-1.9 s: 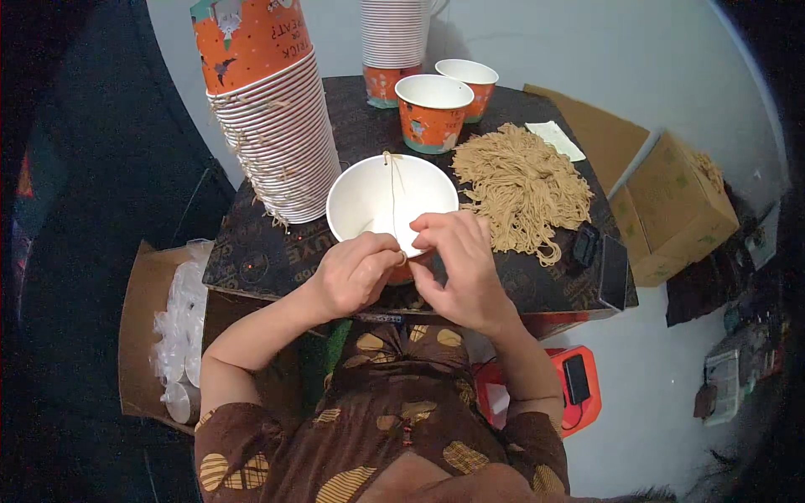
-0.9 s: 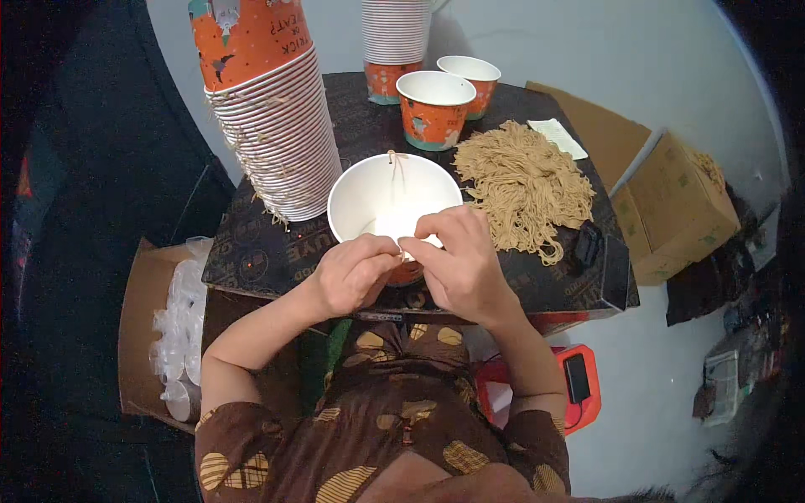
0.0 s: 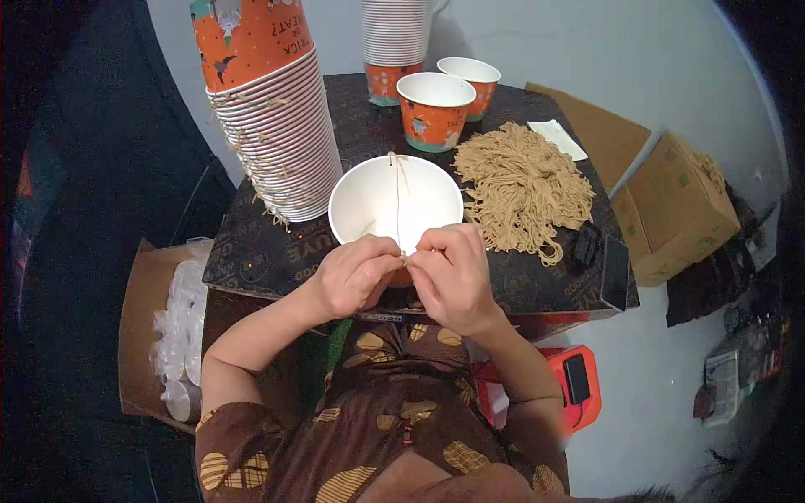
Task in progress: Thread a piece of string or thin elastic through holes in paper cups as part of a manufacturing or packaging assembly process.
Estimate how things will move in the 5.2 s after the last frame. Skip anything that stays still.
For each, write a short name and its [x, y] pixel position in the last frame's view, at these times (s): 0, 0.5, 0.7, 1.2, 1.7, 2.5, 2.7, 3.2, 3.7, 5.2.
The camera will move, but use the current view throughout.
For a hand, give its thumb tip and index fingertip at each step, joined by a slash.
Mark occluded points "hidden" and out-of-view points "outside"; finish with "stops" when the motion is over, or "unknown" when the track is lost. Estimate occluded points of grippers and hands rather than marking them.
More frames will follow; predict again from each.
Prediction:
left hand: [394, 268]/[398, 256] [393, 263]/[398, 256] [393, 262]/[398, 255] [393, 261]/[396, 252] [395, 243]/[390, 238] [393, 239]/[385, 236] [385, 249]/[382, 246] [390, 267]/[390, 265] [392, 261]/[389, 259] [390, 265]/[386, 265]
right hand: [413, 268]/[415, 256] [428, 260]/[416, 248] [423, 260]/[414, 241] [415, 255]/[415, 250] [416, 278]/[420, 272] [419, 256]/[421, 254] [418, 254]/[417, 254] [412, 260]/[414, 255] [408, 260]/[412, 255] [428, 259]/[415, 248]

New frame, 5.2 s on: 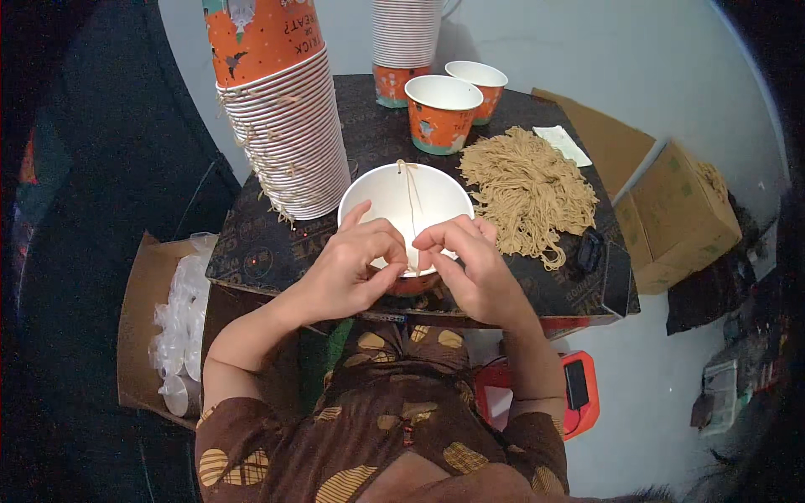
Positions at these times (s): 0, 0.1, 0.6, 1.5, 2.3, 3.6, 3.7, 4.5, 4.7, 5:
orange paper cup: [406, 223] [411, 222] [414, 224] [405, 222] [128, 81] [262, 13] [256, 21] [263, 26] stops
orange paper cup: [443, 114] [443, 114] [443, 114] [443, 114] [443, 114] [443, 114] [443, 114] [441, 121] [435, 117] [404, 144]
piece of tan string: [413, 218] [418, 216] [426, 219] [432, 237] hidden hidden hidden hidden hidden hidden
left hand: [395, 264]/[392, 265] [397, 269]/[395, 267] [397, 267]/[394, 266] [352, 212]/[330, 223] [150, 25]/[155, 14] outside outside [453, 107]/[442, 106] [418, 126]/[409, 122] [418, 164]/[408, 159]
right hand: [433, 259]/[421, 248] [435, 260]/[423, 251] [434, 273]/[438, 269] [452, 306]/[451, 298] [524, 275]/[522, 271] [521, 279]/[521, 276] [519, 281]/[519, 277] [518, 289]/[518, 284] [526, 284]/[525, 280] [541, 279]/[540, 274]

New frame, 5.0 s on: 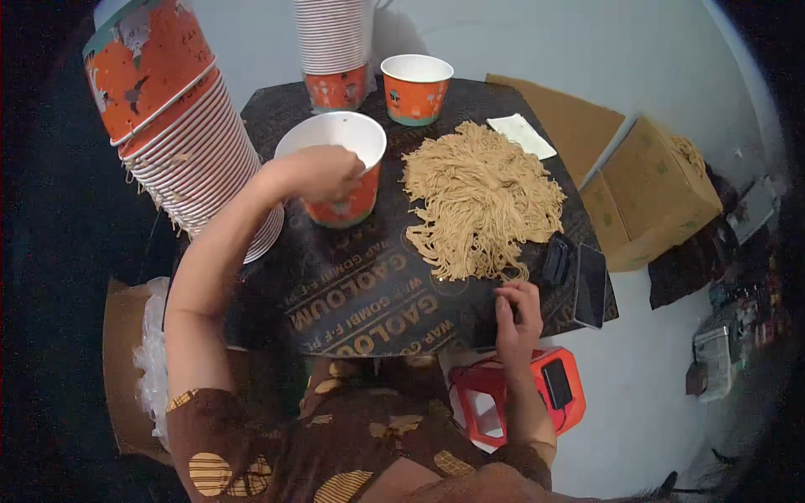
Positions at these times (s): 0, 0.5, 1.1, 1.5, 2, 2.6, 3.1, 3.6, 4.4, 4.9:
orange paper cup: [333, 166] [318, 234] [312, 244] [312, 244] [312, 244] [312, 244] [312, 244] [316, 241] [317, 264] [316, 263]
piece of tan string: hidden hidden hidden hidden hidden hidden hidden [483, 264] [384, 303] [378, 302]
left hand: [350, 188]/[340, 182] [316, 268]/[312, 247] [273, 304]/[280, 295] [273, 306]/[280, 297] [273, 308]/[279, 301] [270, 311]/[275, 305] [269, 311]/[277, 304] [259, 281]/[261, 257] [300, 288]/[298, 281] [299, 287]/[289, 290]
right hand: [502, 299]/[501, 294] [512, 277]/[513, 272] [497, 260]/[499, 259] [465, 263]/[466, 262] [469, 259]/[472, 257] [503, 261]/[505, 259] [488, 262]/[483, 257] [478, 276]/[481, 274] [391, 306]/[399, 285] [386, 308]/[396, 293]

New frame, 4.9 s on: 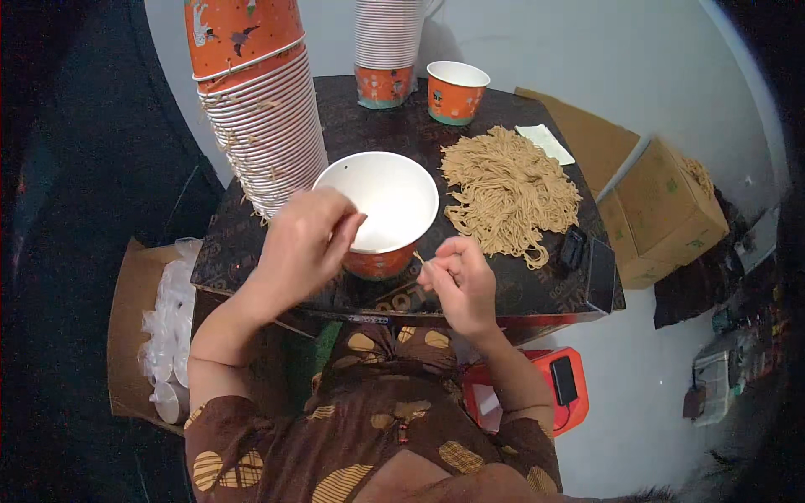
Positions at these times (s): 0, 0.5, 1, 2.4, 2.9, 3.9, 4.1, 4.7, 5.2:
orange paper cup: [376, 213] [373, 215] [373, 215] [374, 213] [370, 216] [363, 230] [362, 225] [357, 212] [368, 213]
piece of tan string: [421, 260] [458, 283] [457, 281] [413, 245] [406, 261] [400, 269] [404, 260] [408, 241] [416, 212]
left hand: [362, 228]/[351, 232] [407, 300]/[387, 326] [385, 294]/[375, 298] [393, 241]/[410, 233] [392, 233]/[383, 236] [406, 256]/[400, 261] [401, 268]/[403, 259] [398, 234]/[402, 233] [411, 225]/[403, 233]
right hand: [428, 267]/[438, 253] [409, 320]/[416, 311] [410, 304]/[413, 303] [411, 252]/[417, 253] [415, 271]/[417, 271] [409, 279]/[412, 274] [408, 273]/[410, 268] [424, 245]/[420, 240] [435, 224]/[424, 211]

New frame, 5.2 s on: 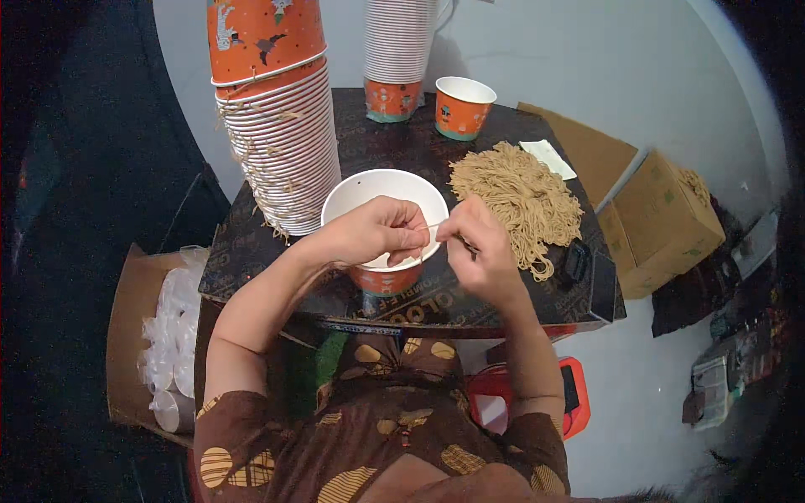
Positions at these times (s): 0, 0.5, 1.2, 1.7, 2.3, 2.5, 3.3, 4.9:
piece of tan string: [433, 228] [432, 228] [430, 232] [426, 240] [423, 243] [423, 245] [423, 242] [431, 236]
left hand: [428, 239]/[419, 247] [423, 241]/[417, 244] [424, 249]/[418, 242] [415, 255]/[413, 245] [408, 258]/[410, 249] [409, 258]/[410, 252] [411, 238]/[404, 236] [424, 245]/[418, 239]
right hand: [451, 239]/[441, 226] [433, 250]/[436, 242] [430, 258]/[434, 251] [437, 242]/[432, 232] [426, 253]/[419, 240] [424, 253]/[421, 248] [434, 260]/[437, 250] [435, 256]/[439, 251]

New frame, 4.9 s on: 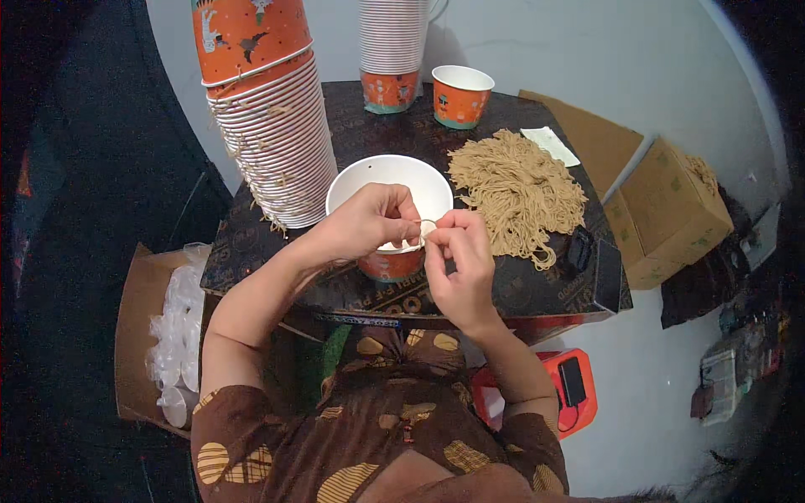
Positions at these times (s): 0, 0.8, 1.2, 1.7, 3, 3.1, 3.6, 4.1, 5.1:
piece of tan string: [425, 224] [425, 231] [420, 229] [419, 234] [437, 218] [437, 220] [434, 218] [434, 217] [430, 244]
left hand: [418, 233]/[412, 227] [413, 240]/[407, 232] [406, 239]/[406, 231] [409, 242]/[408, 236] [422, 216]/[416, 215] [419, 213]/[414, 214] [416, 204]/[411, 206] [418, 214]/[412, 211] [422, 240]/[423, 235]
right hand: [430, 244]/[433, 239] [427, 251]/[426, 237] [428, 233]/[425, 225] [422, 242]/[420, 231] [437, 253]/[439, 250] [439, 259]/[441, 254] [433, 258]/[443, 246] [439, 244]/[443, 235] [435, 243]/[440, 239]

